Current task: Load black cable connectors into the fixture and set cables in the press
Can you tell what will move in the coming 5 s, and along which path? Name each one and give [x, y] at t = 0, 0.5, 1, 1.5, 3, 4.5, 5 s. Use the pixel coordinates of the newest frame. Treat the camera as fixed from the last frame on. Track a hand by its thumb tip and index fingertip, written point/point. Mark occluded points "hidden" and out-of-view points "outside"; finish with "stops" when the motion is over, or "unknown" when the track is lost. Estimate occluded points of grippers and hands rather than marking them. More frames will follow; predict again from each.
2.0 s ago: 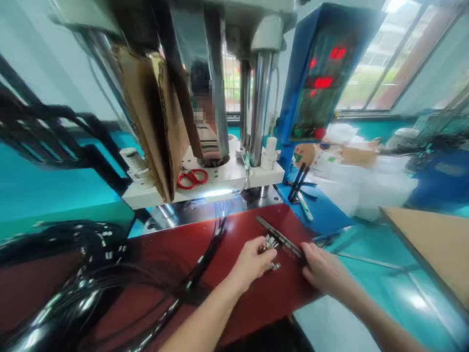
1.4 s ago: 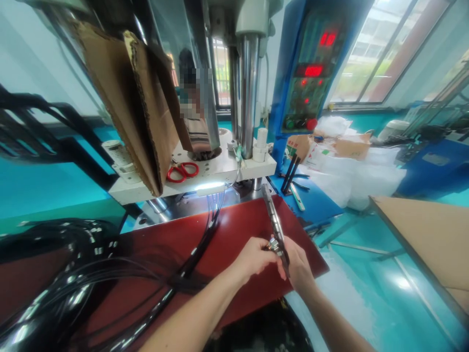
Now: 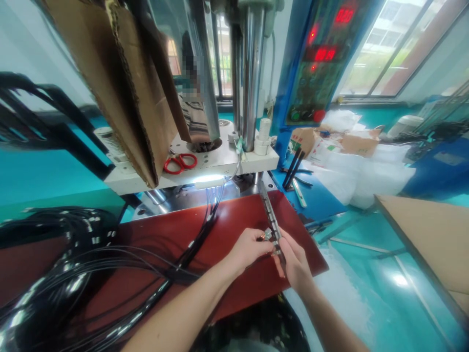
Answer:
left hand: [274, 247]/[270, 250] [271, 234]/[267, 240] [273, 238]/[267, 241] [271, 242]/[269, 243] [267, 234]/[266, 236] [259, 224]/[256, 227] [250, 213]/[246, 214]

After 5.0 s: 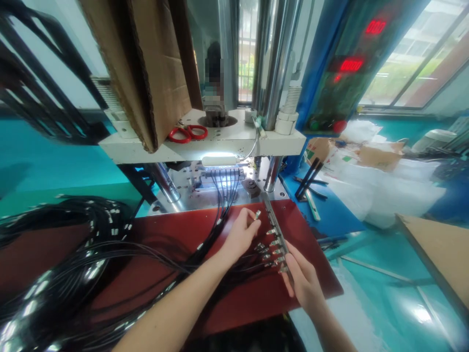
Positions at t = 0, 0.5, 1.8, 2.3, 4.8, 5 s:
bunch of black cables with connectors: [183, 271] [234, 271] [234, 272] [230, 265] [243, 255] [243, 255]
metal fixture bar: [222, 171] [222, 171] [222, 171] [222, 171] hidden [238, 174]
bunch of black cables with connectors: [218, 225] [218, 225] [218, 225] [218, 225] [208, 199] [227, 207]
left hand: [262, 222]/[258, 222] [269, 229]/[262, 229] [260, 218]/[259, 221] [236, 252]/[230, 255] [226, 182]/[237, 182] [238, 181]/[254, 187]
right hand: [287, 252]/[280, 239] [286, 254]/[278, 241] [285, 250]/[278, 239] [288, 236]/[281, 229] [242, 153]/[240, 158] [254, 166]/[252, 171]

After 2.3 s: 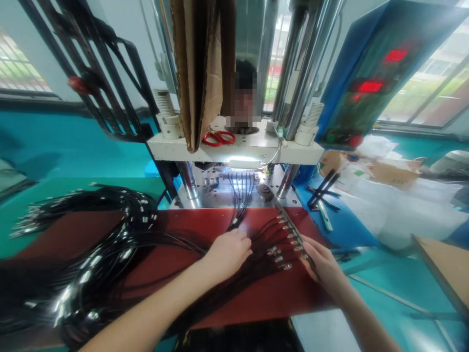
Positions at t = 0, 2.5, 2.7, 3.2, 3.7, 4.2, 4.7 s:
bunch of black cables with connectors: [238, 266] [251, 259] stops
metal fixture bar: [240, 174] hidden [253, 178] [295, 204] [310, 227] [306, 233] [306, 230]
bunch of black cables with connectors: [239, 213] [237, 199] [257, 207] [323, 266] [283, 256] [296, 217] [290, 210]
left hand: [252, 251]/[246, 253] [247, 184]/[255, 185] [258, 184]/[273, 191] [322, 261]/[322, 275] [279, 229]/[285, 235] [301, 216]/[295, 226] [292, 213]/[290, 216]
right hand: [303, 240]/[294, 235] [260, 159]/[257, 164] [270, 172]/[268, 177] [335, 207]/[329, 211] [350, 240]/[345, 241] [319, 241]/[314, 231] [360, 215]/[352, 218]

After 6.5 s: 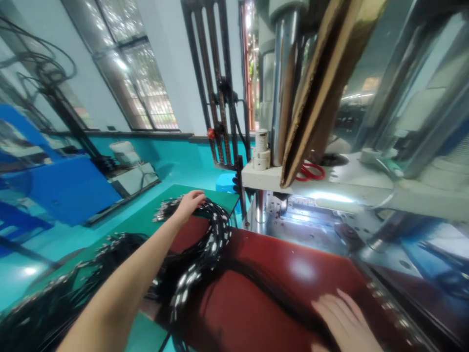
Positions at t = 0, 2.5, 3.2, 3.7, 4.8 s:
bunch of black cables with connectors: [282, 298] [312, 234] [300, 250] stops
left hand: [208, 193]/[206, 194] [312, 238]/[309, 231] [293, 221]/[309, 214] [301, 221]/[313, 216] [302, 220]/[314, 216]

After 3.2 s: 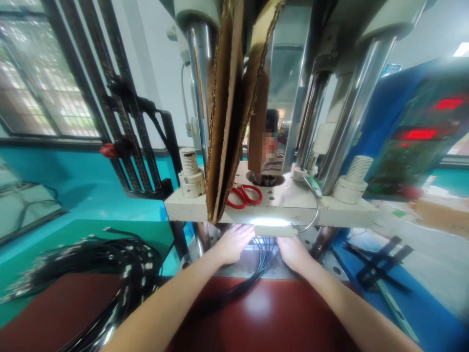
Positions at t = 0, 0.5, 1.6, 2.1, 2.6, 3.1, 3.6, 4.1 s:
left hand: [241, 247]/[257, 235] [249, 246]/[261, 238] [251, 244]/[263, 236] [237, 234]/[241, 227] unknown

